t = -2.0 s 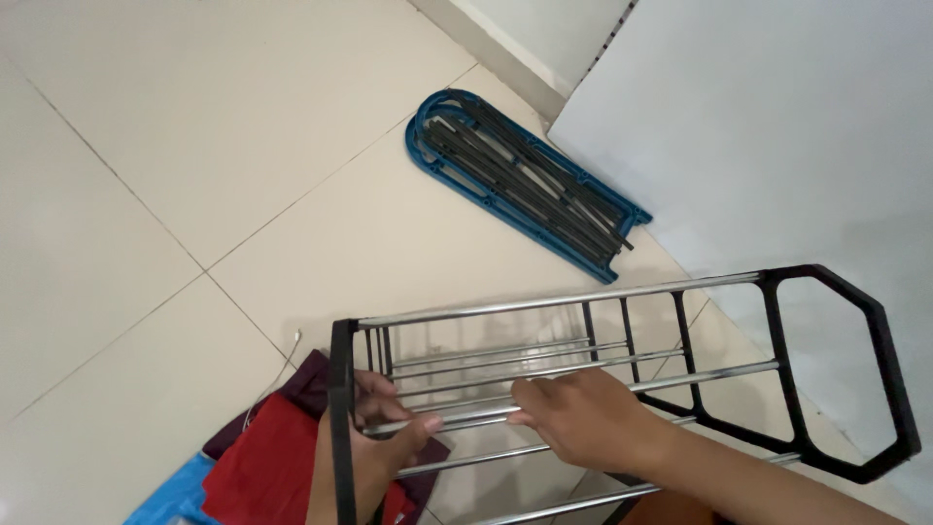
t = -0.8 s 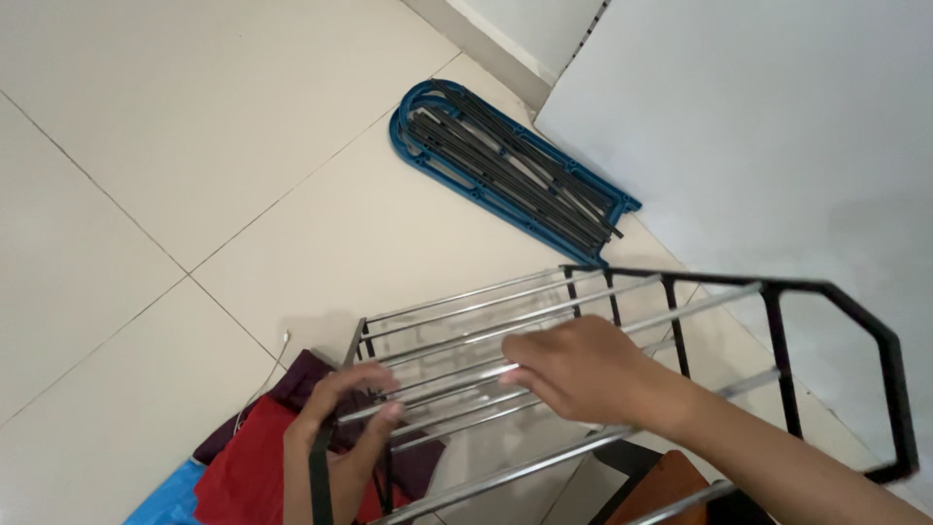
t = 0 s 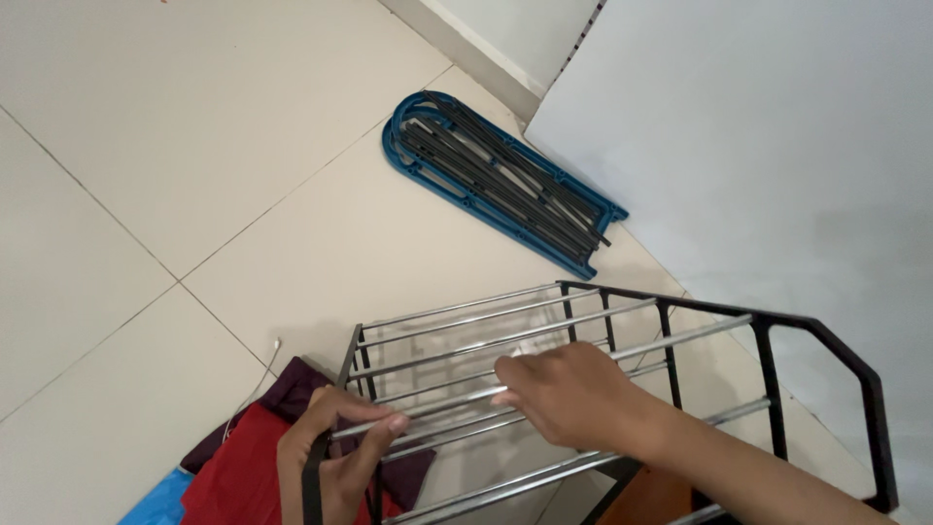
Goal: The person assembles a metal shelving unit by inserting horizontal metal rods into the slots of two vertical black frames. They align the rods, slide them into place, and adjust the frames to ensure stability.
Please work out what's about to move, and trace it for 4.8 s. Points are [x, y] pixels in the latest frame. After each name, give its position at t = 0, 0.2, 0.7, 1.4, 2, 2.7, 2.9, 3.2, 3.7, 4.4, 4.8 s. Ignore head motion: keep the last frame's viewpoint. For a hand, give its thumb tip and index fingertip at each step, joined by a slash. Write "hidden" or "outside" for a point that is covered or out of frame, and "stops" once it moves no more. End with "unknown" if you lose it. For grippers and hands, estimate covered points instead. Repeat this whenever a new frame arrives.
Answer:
black-framed shoe rack with metal rods: [554, 408] [543, 380] [487, 273] [509, 293] [513, 315] [516, 319] [521, 316] [517, 317] [537, 324] [543, 373] [555, 384]
left hand: [395, 417]/[383, 421] [370, 401]/[333, 352] [287, 345]/[297, 336] [271, 391]/[342, 368] [412, 412]/[361, 367] [411, 417]/[385, 414] [410, 416]/[379, 421] [412, 417]/[383, 422] [373, 463]/[383, 380] [409, 400]/[371, 383] [415, 406]/[385, 389]
right hand: [498, 400]/[523, 386] [481, 357]/[501, 343] [517, 390]/[495, 382] [480, 397]/[473, 385] [488, 400]/[487, 391] [478, 410]/[476, 396] [480, 411]/[479, 398] [472, 418]/[471, 403] [494, 343]/[520, 355] [512, 389]/[507, 381] [498, 391]/[522, 392]

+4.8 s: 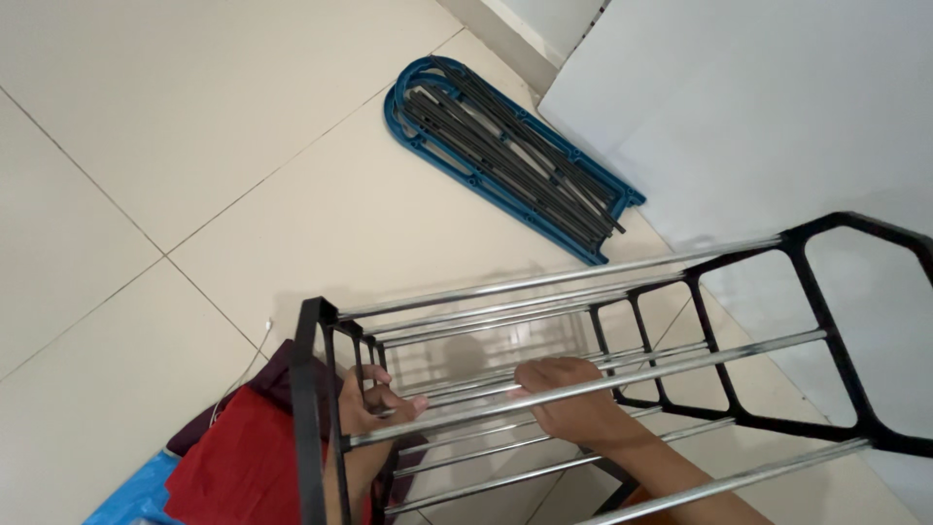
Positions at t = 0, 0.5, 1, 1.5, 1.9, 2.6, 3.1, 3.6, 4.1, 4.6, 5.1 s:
black-framed shoe rack with metal rods: [569, 382] [574, 397] [585, 419] [583, 422] [590, 422] [588, 409] [582, 374] [579, 337] [560, 322] [556, 279] [537, 293]
left hand: [423, 400]/[391, 381] [433, 403]/[403, 379] [411, 375]/[358, 356] [427, 391]/[415, 374] [433, 399]/[429, 392] [406, 389]/[402, 389] [360, 386]/[392, 376] [349, 387]/[376, 394] [327, 380]/[359, 379] [376, 379]/[374, 351] [358, 381]/[369, 364]
right hand: [510, 388]/[534, 389] [521, 365]/[519, 341] [515, 343]/[524, 349] [513, 371]/[533, 375] [519, 372]/[541, 381] [510, 363]/[528, 368] [542, 284]/[554, 306] [539, 299]/[530, 271] [505, 430]/[506, 423] [535, 368]/[536, 352] [539, 347]/[538, 328]

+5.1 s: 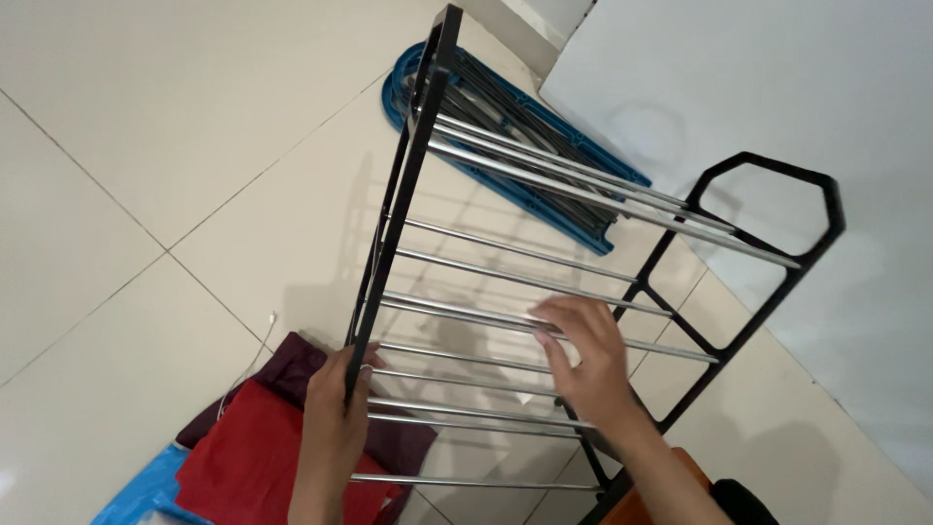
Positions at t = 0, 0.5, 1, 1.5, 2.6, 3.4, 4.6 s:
black-framed shoe rack with metal rods: [539, 284] [528, 300] [488, 281] [503, 287] [556, 288] [514, 256] [560, 347]
left hand: [364, 368]/[375, 351] [371, 364]/[377, 349] [393, 397]/[355, 365] [398, 403]/[366, 374] [425, 419]/[397, 400] [375, 360]/[376, 354] [403, 370]/[385, 364]
right hand: [541, 337]/[540, 317] [480, 413]/[501, 429] [473, 392]/[502, 392] [483, 396]/[512, 391] [507, 360]/[518, 365] [529, 363]/[534, 355] [511, 359]/[504, 338]

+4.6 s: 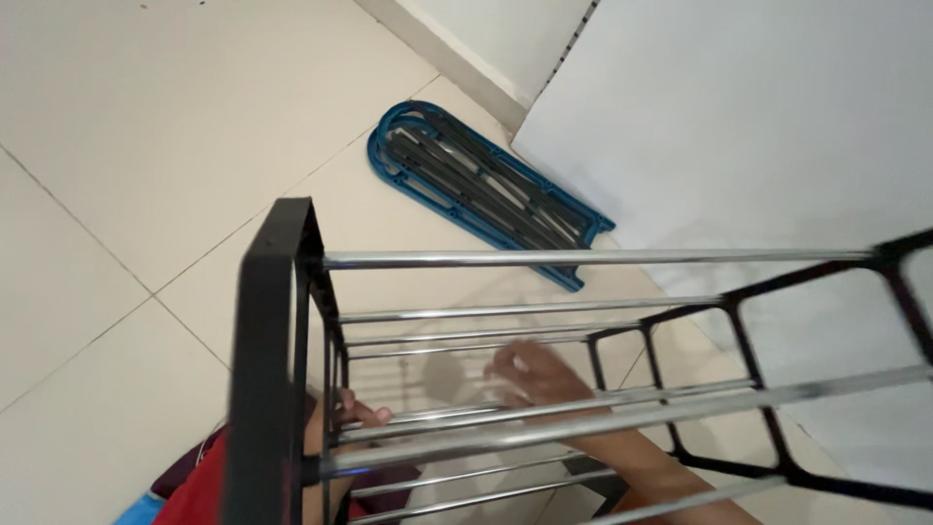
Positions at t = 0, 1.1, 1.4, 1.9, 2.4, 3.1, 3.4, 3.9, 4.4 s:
black-framed shoe rack with metal rods: [539, 379] [579, 416] [579, 407] [564, 400] [552, 321] [451, 245] [375, 216] [399, 233] [442, 286]
left hand: [383, 409]/[365, 403] [375, 400]/[366, 389] [373, 395]/[367, 390] [363, 382]/[345, 376] [305, 388]/[338, 374] [317, 396]/[323, 403] [300, 399]/[315, 405] [307, 400]/[318, 393] [329, 394]/[336, 371]
right hand: [492, 396]/[485, 375] [480, 364]/[489, 354] [476, 358]/[487, 350] [472, 353]/[481, 355] [490, 300]/[510, 323] [492, 326]/[480, 309] [472, 409]/[454, 370] [452, 406]/[468, 407] [495, 450]/[526, 443]

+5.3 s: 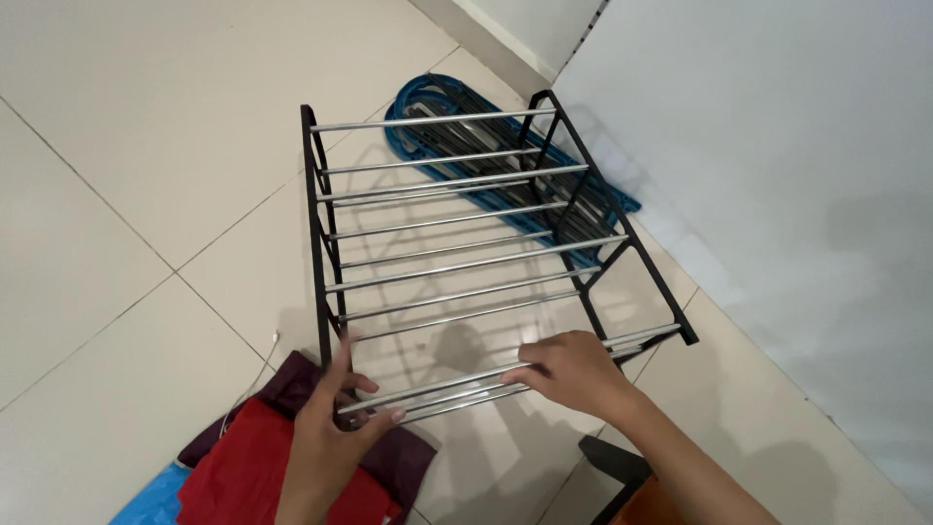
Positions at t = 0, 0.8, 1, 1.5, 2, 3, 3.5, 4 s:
black-framed shoe rack with metal rods: [474, 262] [472, 268] [470, 267] [449, 253] [476, 255] [480, 253] [478, 252] [484, 245]
left hand: [399, 416]/[354, 346] [387, 408]/[380, 404] [386, 406]/[378, 400] [363, 393]/[332, 345] [373, 388]/[298, 325] [399, 390]/[387, 385] [387, 385]/[360, 401] [385, 381]/[360, 375]
right hand: [506, 379]/[530, 374] [492, 384]/[518, 377] [491, 380]/[518, 375] [484, 402]/[476, 383] [487, 378]/[495, 369] [479, 362]/[487, 353] [474, 364]/[481, 353] [483, 398]/[474, 382]

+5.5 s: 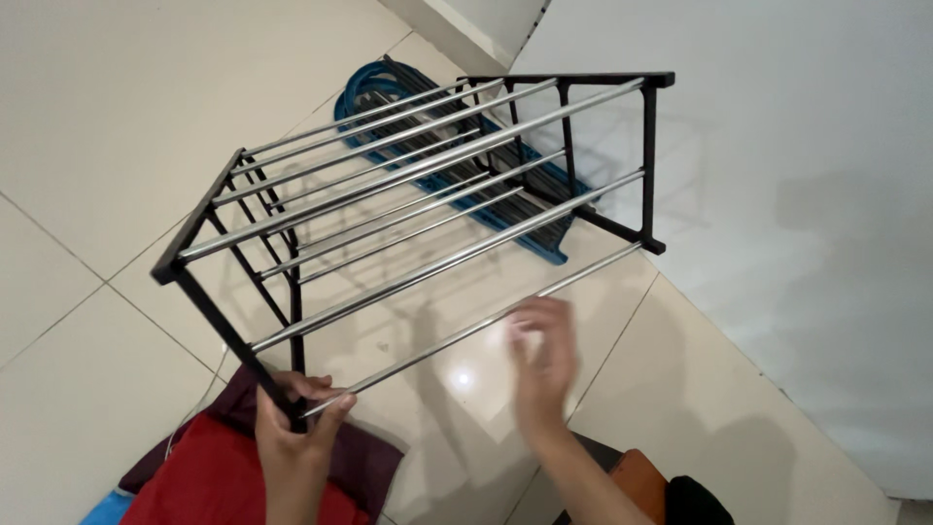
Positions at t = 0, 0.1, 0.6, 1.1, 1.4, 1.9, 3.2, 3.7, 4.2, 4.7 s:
black-framed shoe rack with metal rods: [415, 204] [417, 202] [406, 178] [410, 218] [358, 211] [409, 344] [445, 359] [438, 359] [450, 352] [439, 290]
left hand: [351, 394]/[310, 385] [348, 395]/[309, 389] [333, 397]/[288, 393] [387, 471]/[397, 463] [194, 511]/[222, 506] [91, 458]/[97, 433] [325, 436]/[302, 430] [315, 436]/[283, 444] [306, 428]/[274, 436] [318, 399]/[284, 410]
right hand: [507, 330]/[516, 317] [570, 313]/[586, 305] [559, 240]/[556, 240] [505, 201]/[509, 199] [467, 260]/[454, 254] [486, 287]/[425, 273] [389, 449]/[379, 432] [370, 456]/[372, 436] [377, 446]/[362, 433] [422, 428]/[405, 403]

